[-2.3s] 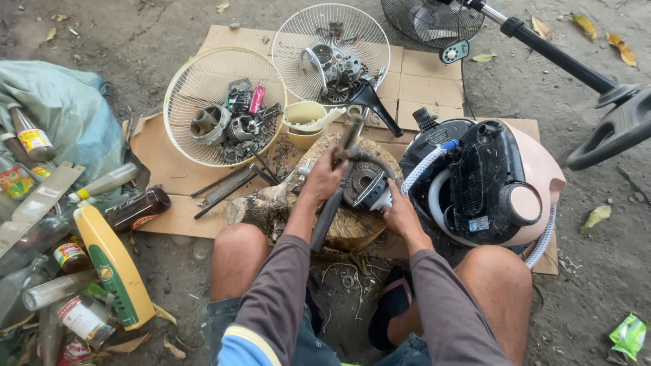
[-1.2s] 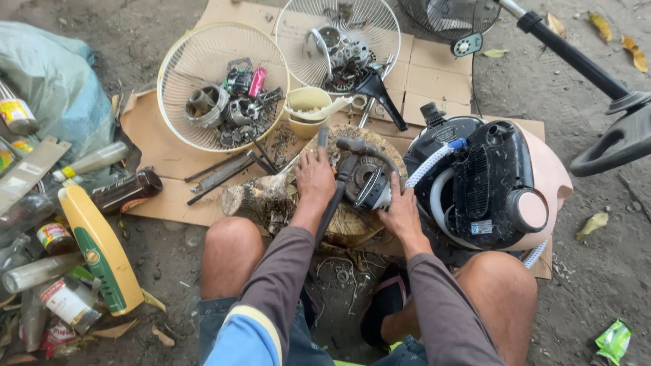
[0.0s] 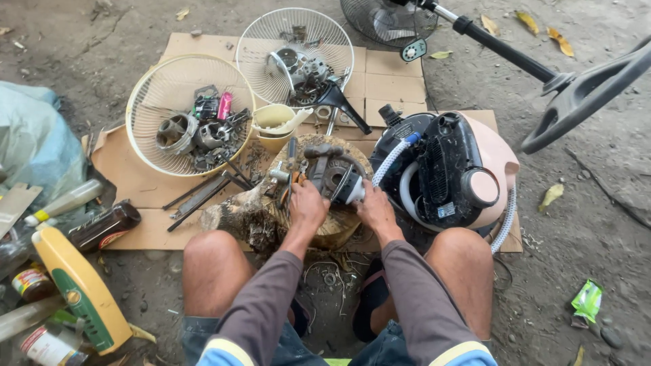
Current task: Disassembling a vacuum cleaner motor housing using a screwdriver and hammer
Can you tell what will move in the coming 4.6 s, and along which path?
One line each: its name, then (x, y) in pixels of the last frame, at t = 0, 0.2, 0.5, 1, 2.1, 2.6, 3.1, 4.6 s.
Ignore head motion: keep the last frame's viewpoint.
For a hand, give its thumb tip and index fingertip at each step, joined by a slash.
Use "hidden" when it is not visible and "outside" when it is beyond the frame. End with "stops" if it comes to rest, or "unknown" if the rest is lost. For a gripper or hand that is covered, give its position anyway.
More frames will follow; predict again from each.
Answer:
claw hammer with dark handle: (317, 179) (317, 175) (344, 155) (345, 198) (341, 199) (335, 199) (324, 180) (332, 182)
white and black nozzle head: (351, 189) (352, 188) (354, 181) (357, 181) (355, 189) (357, 186) (361, 187) (402, 148)
white braided hose with blue end: (388, 163) (388, 163) (388, 163) (388, 163) (388, 163) (388, 163) (382, 166) (413, 224)
black oval plastic faceplate: (342, 185) (343, 183) (345, 178) (346, 176) (343, 184) (348, 184) (352, 184) (384, 146)
left hand: (324, 202)/(309, 187) (327, 196)/(323, 194) (338, 199)/(332, 171) (346, 225)/(340, 212) (339, 223)/(336, 217) (336, 228)/(332, 224) (333, 207)/(324, 197) (355, 187)/(348, 174)
right hand: (353, 202)/(363, 182) (355, 202)/(366, 182) (361, 200)/(371, 168) (364, 187)/(371, 180) (366, 192)/(368, 192) (371, 190)/(374, 186) (371, 204)/(378, 185) (384, 153)/(395, 129)

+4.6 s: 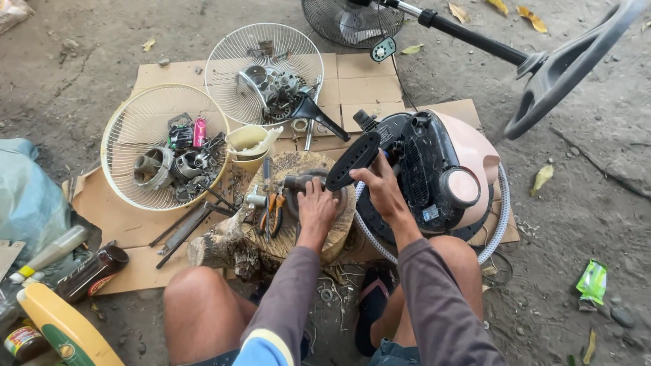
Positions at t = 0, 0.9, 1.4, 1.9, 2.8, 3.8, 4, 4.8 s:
claw hammer with dark handle: (308, 203) (293, 234) (293, 234) (293, 234) (293, 234) (293, 234) (293, 234) (307, 218)
pink and black appliance body: (444, 173) (444, 173) (444, 173) (444, 173) (444, 173) (440, 173) (443, 172) (432, 149)
white and black nozzle head: (367, 163) (367, 157) (345, 177) (321, 204) hidden hidden hidden hidden
white braided hose with blue end: (378, 244) (372, 255) (369, 258) (363, 256) (372, 252) (372, 269) stops
perforated oval metal plate: hidden (323, 208) hidden hidden (271, 113) stops
black oval plastic faceplate: (352, 161) (350, 167) (336, 179) (312, 189) (236, 151) stops
left hand: (336, 202)/(327, 190) (322, 197)/(319, 194) (294, 189)/(296, 191) (313, 211)/(306, 203) (257, 195)/(261, 189) (296, 233)/(298, 224) (298, 238)/(296, 230) (305, 255)/(297, 222)
right hand: (349, 170)/(358, 144) (346, 166)/(357, 157) (332, 177)/(344, 178) (316, 190)/(322, 179) (367, 220)/(367, 220) (413, 169)/(470, 159) (435, 187)/(483, 169) (440, 166)/(480, 138)

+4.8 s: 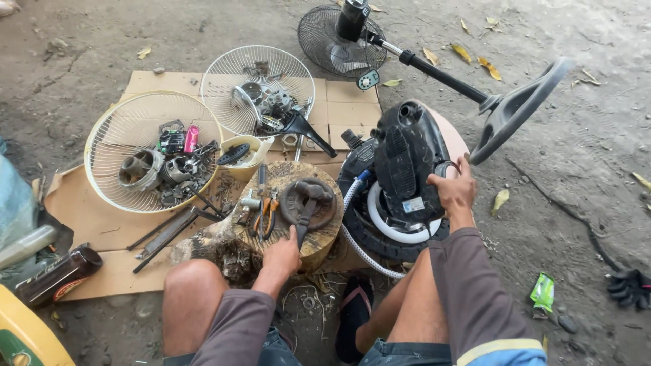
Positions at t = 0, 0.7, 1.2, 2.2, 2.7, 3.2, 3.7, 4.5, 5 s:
claw hammer with dark handle: (304, 219) (304, 230) (308, 228) (277, 228) (286, 213) stops
screwdriver with gray and brown handle: (261, 186) (261, 186) (261, 186) (261, 186) (261, 186) (261, 186) (262, 186) (276, 198) hidden
pink and black appliance body: (417, 163) (328, 164) (330, 156) (327, 164) stops
left hand: (296, 258)/(290, 227) (306, 253)/(299, 229) (320, 251)/(305, 238) (296, 251)/(277, 236) (303, 232)/(287, 226) (285, 223)/(274, 217) (276, 221)/(272, 221) (283, 237)/(280, 235) (306, 245)/(305, 236)
right hand: (425, 177)/(458, 155) (366, 182)/(376, 137) (375, 175)/(379, 137) (375, 179)/(376, 140) (363, 188)/(371, 144) (367, 190)/(378, 149) (364, 191)/(378, 149) stops

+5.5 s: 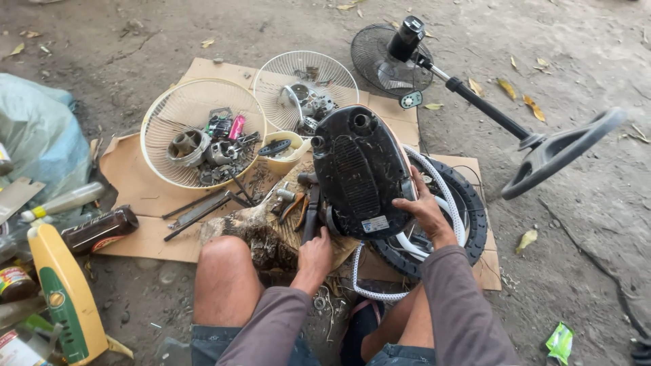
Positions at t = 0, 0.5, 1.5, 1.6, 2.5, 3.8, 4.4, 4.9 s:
screwdriver with gray and brown handle: hidden hidden (328, 226) (327, 226) hidden (366, 231) (351, 220) (366, 193)
left hand: (321, 245)/(323, 230) (324, 252)/(321, 249) (335, 256)/(329, 251) (336, 254)/(329, 251) (333, 248)/(334, 244) (361, 254)/(367, 227) (347, 242)/(347, 218) (351, 212)/(359, 192)
right hand: (387, 203)/(408, 167) (383, 204)/(406, 166) (388, 203)/(408, 164) (390, 202)/(409, 164) (394, 201)/(412, 165) (392, 204)/(410, 163) (383, 190)/(401, 160) (381, 192)/(399, 160)

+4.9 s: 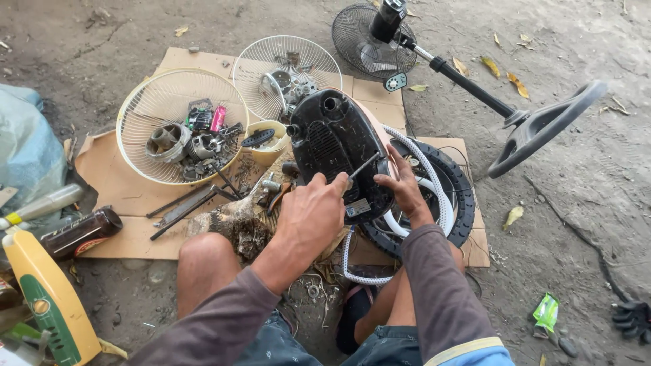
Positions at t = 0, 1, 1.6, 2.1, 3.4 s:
screwdriver with gray and brown handle: (349, 180) (346, 160) (345, 150) (341, 160) (328, 161)
left hand: (335, 200)/(342, 179) (343, 160)/(332, 168) (333, 152)/(333, 155) (329, 170)/(334, 158) (325, 170)/(316, 164)
right hand: (367, 178)/(384, 144) (361, 181)/(380, 146) (360, 182)/(379, 146) (379, 158)/(387, 150) (366, 154)/(375, 152)

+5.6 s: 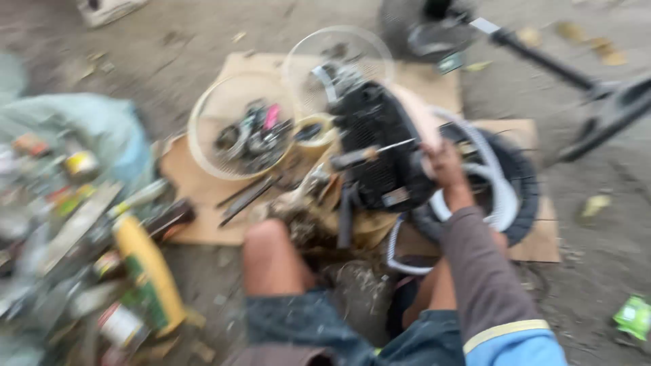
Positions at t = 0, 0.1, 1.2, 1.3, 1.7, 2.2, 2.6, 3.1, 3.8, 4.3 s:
screwdriver with gray and brown handle: (372, 154) (372, 154) (394, 152) (396, 153) (395, 156) (395, 155) (405, 157) (407, 163) (405, 168) (409, 168)
pink and black appliance body: (381, 147) (376, 155) (403, 143) stops
right hand: (417, 148)/(426, 145) (410, 148)/(421, 144) (433, 142)/(443, 136) (433, 142)/(443, 136) (426, 146)/(440, 136) (414, 157)/(443, 125) (412, 151)/(447, 134) (416, 152)/(447, 123) stops

